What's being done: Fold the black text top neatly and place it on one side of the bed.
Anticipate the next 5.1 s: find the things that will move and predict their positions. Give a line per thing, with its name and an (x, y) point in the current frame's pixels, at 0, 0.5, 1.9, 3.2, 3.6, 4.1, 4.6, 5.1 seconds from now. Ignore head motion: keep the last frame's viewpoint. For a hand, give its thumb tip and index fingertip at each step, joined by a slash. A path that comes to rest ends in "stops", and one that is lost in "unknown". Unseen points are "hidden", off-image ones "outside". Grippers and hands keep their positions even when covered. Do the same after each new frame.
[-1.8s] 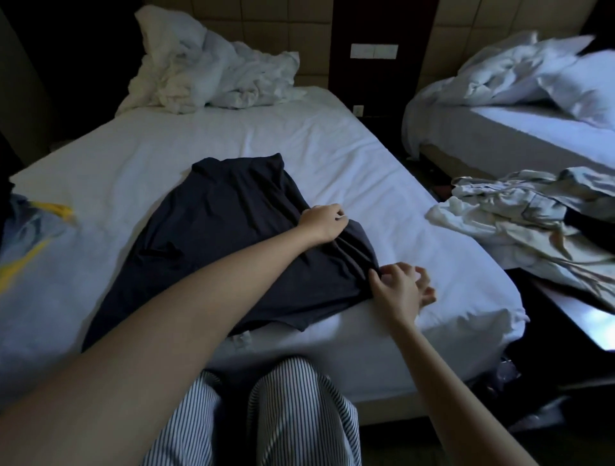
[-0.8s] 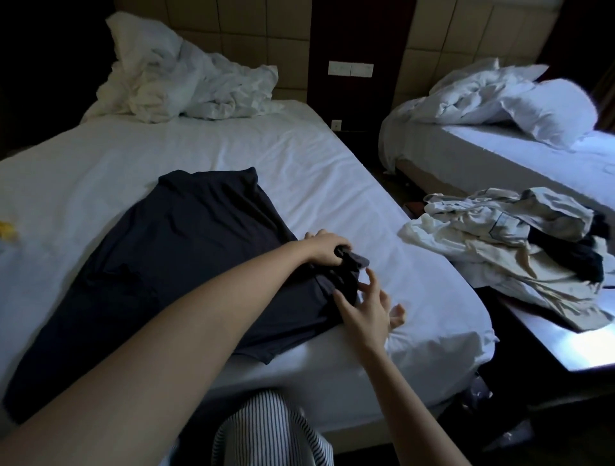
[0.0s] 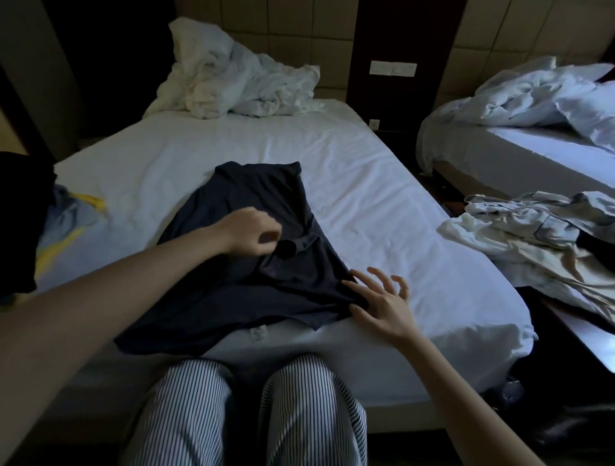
black T-shirt with white text: (252, 264) (245, 250) (249, 249) (238, 247) (228, 288) (241, 294) (254, 284) (259, 286)
left hand: (279, 241)/(271, 241) (299, 239)/(276, 240) (264, 262)/(273, 239) (158, 301)/(168, 295) (143, 297)/(120, 325) (149, 239)/(151, 262) (186, 226)/(184, 228) (224, 195)/(220, 195)
right hand: (351, 302)/(342, 281) (347, 304)/(341, 276) (347, 305)/(336, 290) (328, 299)/(320, 289) (326, 278)/(324, 289) (308, 234)/(313, 246) (296, 229)/(303, 218) (280, 210)/(286, 185)

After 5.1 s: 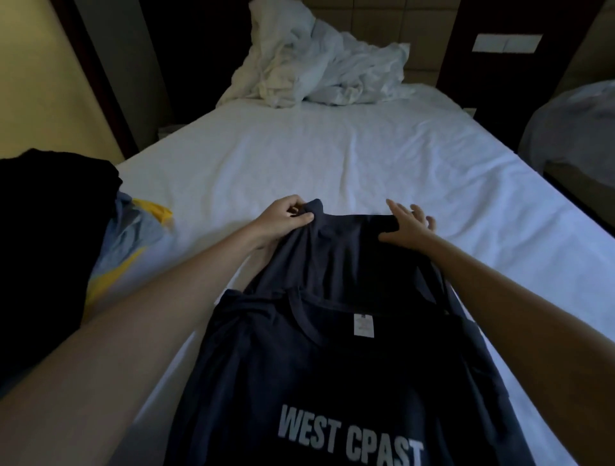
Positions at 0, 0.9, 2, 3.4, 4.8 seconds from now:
black T-shirt with white text: (346, 341) (347, 332) (340, 327) (342, 340) (331, 301)
left hand: (310, 215)/(306, 216) (314, 226)/(305, 226) (228, 213)/(207, 212) (275, 245)/(280, 251) (262, 221)/(250, 227)
right hand: (379, 237)/(387, 203) (430, 198)/(417, 190) (430, 192)/(430, 193) (384, 237)/(382, 241) (376, 222)/(387, 222)

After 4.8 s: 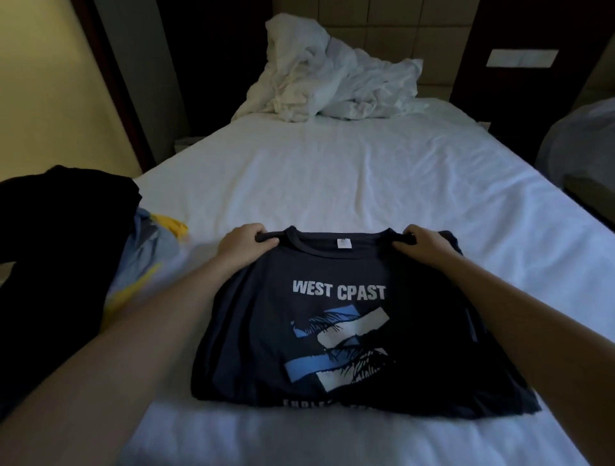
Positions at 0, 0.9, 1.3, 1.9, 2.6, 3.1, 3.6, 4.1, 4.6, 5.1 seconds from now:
black T-shirt with white text: (346, 322) (348, 331) (339, 357) (335, 363) (429, 377) (450, 366) (442, 368) (420, 347) (407, 341) (419, 353)
left hand: (277, 238)/(265, 243) (229, 368)/(209, 390) (180, 397)/(179, 399) (181, 402)/(189, 380) (539, 392)/(479, 326) (449, 431)/(439, 370) (437, 385)/(427, 384) (479, 271)/(474, 241) (464, 218)/(448, 224) (437, 286)/(427, 286)
right hand: (393, 240)/(405, 240) (494, 375)/(489, 401) (519, 425)/(526, 459) outside/(493, 407) outside/(539, 406) outside/(524, 429) (524, 403)/(523, 372) (489, 408)/(481, 346) (467, 392)/(494, 377) (464, 389)/(499, 381)

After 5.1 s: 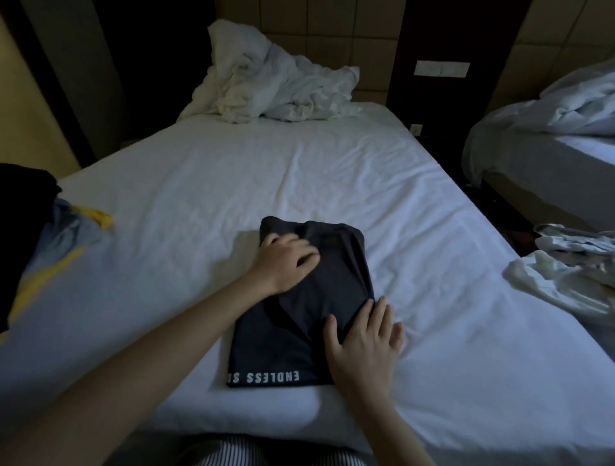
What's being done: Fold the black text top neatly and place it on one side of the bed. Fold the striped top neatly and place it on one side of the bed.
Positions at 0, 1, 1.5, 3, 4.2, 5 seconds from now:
black T-shirt with white text: (303, 303) (307, 294) (268, 290) (54, 221) stops
light striped top: (578, 245) (578, 245) (578, 245) (578, 245) (578, 245) outside
left hand: (316, 249)/(317, 252) (284, 274)/(268, 267) (207, 247)/(213, 227) outside (482, 315)/(478, 316) (512, 295)/(504, 295)
right hand: (329, 322)/(364, 319) (321, 284)/(348, 274) (281, 270)/(279, 254) outside (524, 350)/(508, 339) (609, 285)/outside

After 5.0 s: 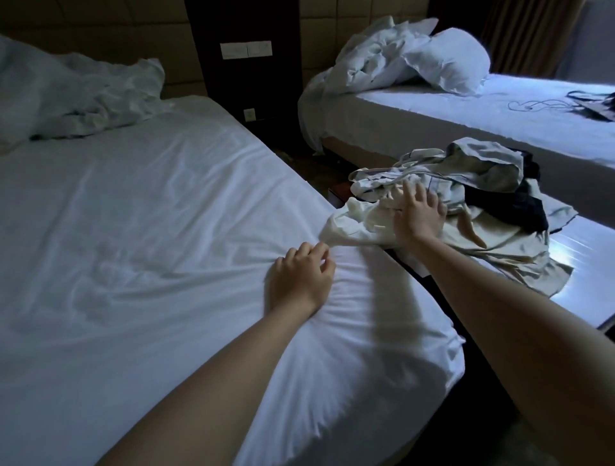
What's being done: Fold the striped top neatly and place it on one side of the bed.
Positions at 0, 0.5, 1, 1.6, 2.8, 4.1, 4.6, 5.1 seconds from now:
light striped top: (447, 178) (422, 183) (355, 229) (253, 296) (189, 361) (210, 437) outside outside
left hand: (326, 253)/(324, 254) (329, 250)/(324, 257) (309, 256)/(313, 253) (145, 316)/(153, 321) (164, 412)/(144, 406) (133, 293)/(126, 278) outside outside
right hand: (397, 208)/(405, 181) (359, 213)/(361, 219) (298, 295)/(319, 320) (294, 265)/(299, 281) (241, 376)/(239, 380) (277, 367)/(282, 420) (44, 430)/(89, 445) (67, 395)/(28, 317)

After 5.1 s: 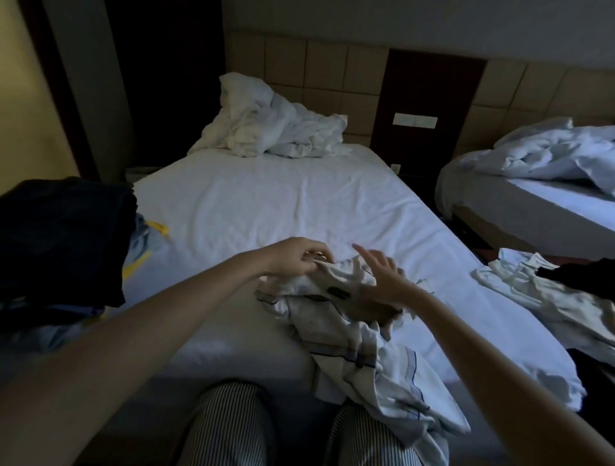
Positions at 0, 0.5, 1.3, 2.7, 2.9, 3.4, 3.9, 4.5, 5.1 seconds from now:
light striped top: (351, 331) (353, 300) (380, 316) (357, 290) (348, 281) (341, 265) (311, 244) (295, 245) (288, 264)
left hand: (316, 267)/(335, 263) (305, 230)/(290, 224) (338, 261)/(339, 258) (280, 270)/(258, 258) (262, 215)/(270, 219) (259, 168)/(251, 164) (240, 146)/(229, 123) (221, 180)/(212, 179) (228, 231)/(218, 223)
right hand: (357, 288)/(349, 249) (355, 227)/(369, 228) (428, 230)/(444, 221) (400, 216)/(409, 223) (404, 197)/(397, 202) (404, 176)/(413, 177) (397, 167)/(403, 140) (373, 213)/(380, 208) (347, 226)/(350, 209)

